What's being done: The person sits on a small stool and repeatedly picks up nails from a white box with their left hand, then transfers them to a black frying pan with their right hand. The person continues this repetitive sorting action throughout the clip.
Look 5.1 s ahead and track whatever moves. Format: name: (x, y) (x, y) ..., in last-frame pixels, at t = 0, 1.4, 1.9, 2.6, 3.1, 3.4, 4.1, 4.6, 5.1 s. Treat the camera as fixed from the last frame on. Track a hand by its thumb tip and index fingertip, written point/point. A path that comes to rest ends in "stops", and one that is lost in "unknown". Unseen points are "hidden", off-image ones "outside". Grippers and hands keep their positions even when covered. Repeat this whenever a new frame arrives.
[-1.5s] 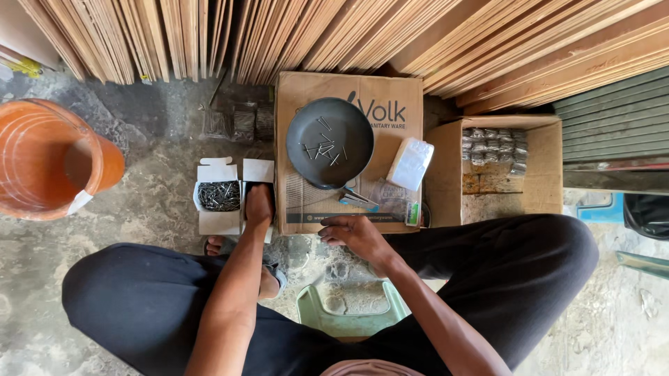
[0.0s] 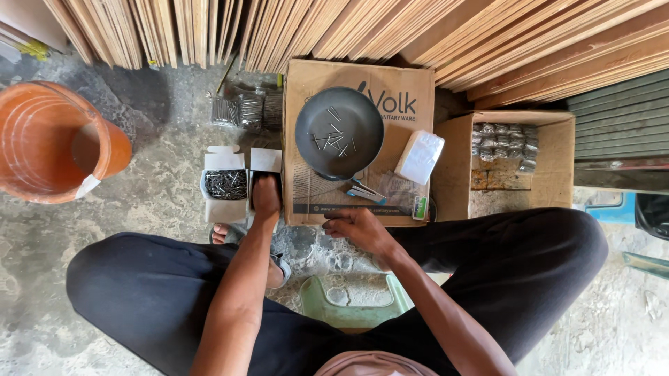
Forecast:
small bunch of nails: hidden hidden hidden hidden hidden hidden hidden (255, 172) (333, 181)
left hand: (273, 184)/(274, 191) (275, 191)/(279, 187) (272, 196)/(281, 184) (274, 191)/(278, 198) (275, 192)/(278, 198) (274, 189)/(275, 194) (275, 189)/(274, 187) (272, 193)/(265, 183) (334, 194)/(334, 191)
right hand: (331, 224)/(323, 215) (349, 157)/(342, 163) (332, 196)/(330, 186) (335, 199)/(328, 190) (336, 199)/(327, 190) (334, 199)/(326, 190) (327, 199)/(320, 191) (326, 206)/(320, 198) (341, 180)/(330, 186)

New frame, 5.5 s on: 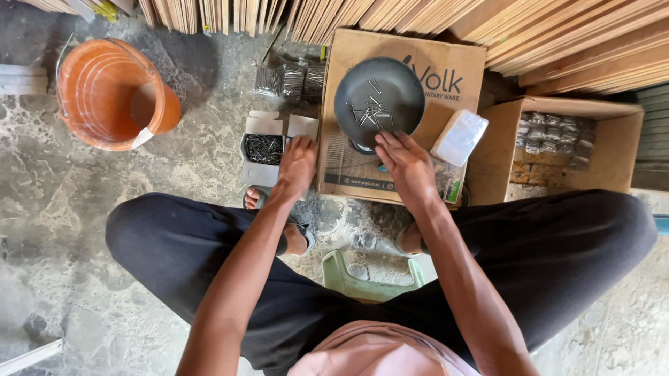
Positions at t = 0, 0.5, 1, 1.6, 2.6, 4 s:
left hand: (310, 171)/(315, 148) (303, 170)/(308, 168) (305, 167)/(310, 170) (302, 170)/(306, 166) (320, 149)/(317, 149) (304, 171)/(309, 176)
right hand: (389, 149)/(393, 132) (370, 168)/(365, 154) (366, 169)/(360, 156) (365, 169)/(358, 158) (355, 173)/(349, 164) (361, 172)/(355, 162)

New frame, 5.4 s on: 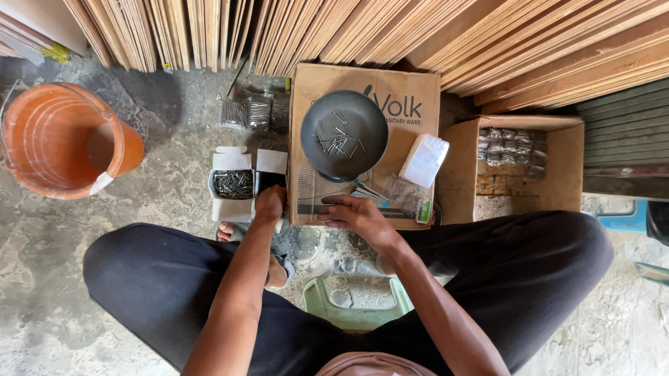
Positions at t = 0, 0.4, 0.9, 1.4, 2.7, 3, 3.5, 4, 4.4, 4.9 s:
small bunch of nails: hidden hidden hidden hidden (261, 174) (310, 171) (353, 185) hidden hidden hidden
left hand: (286, 199)/(285, 209) (282, 199)/(283, 207) (284, 198)/(284, 204) (280, 200)/(280, 208) (277, 188)/(275, 188) (319, 181)/(318, 175) (355, 193)/(355, 189) (281, 197)/(282, 191) (279, 193)/(281, 186) (282, 193)/(282, 195)
right hand: (329, 210)/(322, 199) (329, 211)/(321, 200) (330, 209)/(322, 199) (331, 209)/(322, 200) (329, 214)/(324, 205) (336, 201)/(326, 202) (357, 178)/(355, 190) (352, 184)/(348, 178) (346, 194)/(342, 187) (345, 190)/(338, 182)

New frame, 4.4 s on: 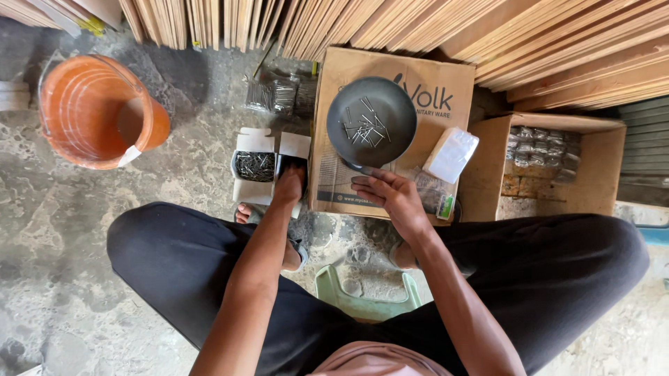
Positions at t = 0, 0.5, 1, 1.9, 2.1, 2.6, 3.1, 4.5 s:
small bunch of nails: hidden hidden hidden hidden (285, 156) (371, 164) (374, 156) hidden
left hand: (297, 177)/(300, 171) (301, 177)/(301, 180) (302, 178)/(302, 184) (296, 170)/(293, 165) (291, 169)/(291, 166) (367, 184)/(372, 176) (372, 184)/(377, 168) (298, 178)/(302, 168)
right hand: (370, 180)/(366, 173) (369, 176)/(362, 167) (370, 177)/(361, 168) (365, 187)/(359, 180) (361, 189)/(354, 185) (379, 166)/(370, 172) (389, 156)/(377, 155) (355, 190)/(347, 180)

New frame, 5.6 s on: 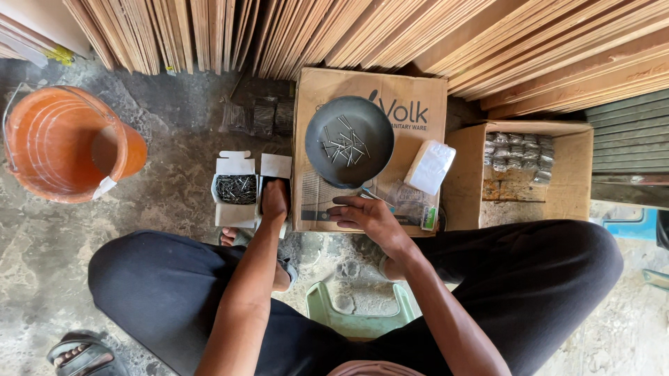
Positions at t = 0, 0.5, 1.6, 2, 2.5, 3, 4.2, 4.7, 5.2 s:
left hand: (280, 194)/(280, 190) (280, 186)/(281, 190) (364, 218)/(366, 211) (279, 196)/(281, 199) (280, 198)/(283, 180) (278, 192)/(280, 179) (287, 193)/(285, 187) (279, 196)/(278, 191) (274, 188)/(265, 177)
right hand: (340, 210)/(332, 199) (341, 210)/(333, 198) (358, 195)/(355, 191) (362, 197)/(368, 175) (353, 207)/(348, 193) (351, 211)/(342, 198) (345, 212)/(337, 200) (342, 213)/(336, 199) (340, 216)/(335, 202)

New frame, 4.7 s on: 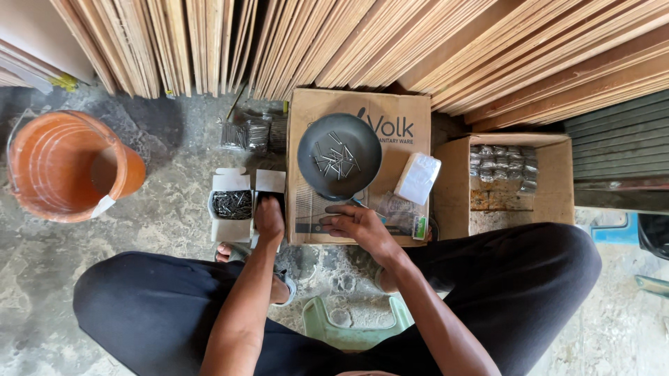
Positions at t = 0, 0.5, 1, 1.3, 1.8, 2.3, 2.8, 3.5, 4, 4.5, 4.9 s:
small bunch of nails: hidden (253, 192) (352, 189) (349, 190) (347, 186) (343, 176) hidden hidden hidden hidden hidden
left hand: (274, 211)/(273, 207) (268, 201)/(259, 192) (344, 196)/(355, 188) (345, 202)/(351, 186) (345, 193)/(352, 188) (312, 170)/(315, 165) (276, 208)/(275, 199) (280, 214)/(281, 207) (285, 208)/(285, 215) stops
right hand: (332, 220)/(326, 209) (329, 223)/(325, 211) (350, 189)/(344, 188) (353, 187)/(349, 193) (349, 180)/(338, 186) (356, 180)/(357, 166) (337, 207)/(331, 188) (330, 208)/(321, 198) stops

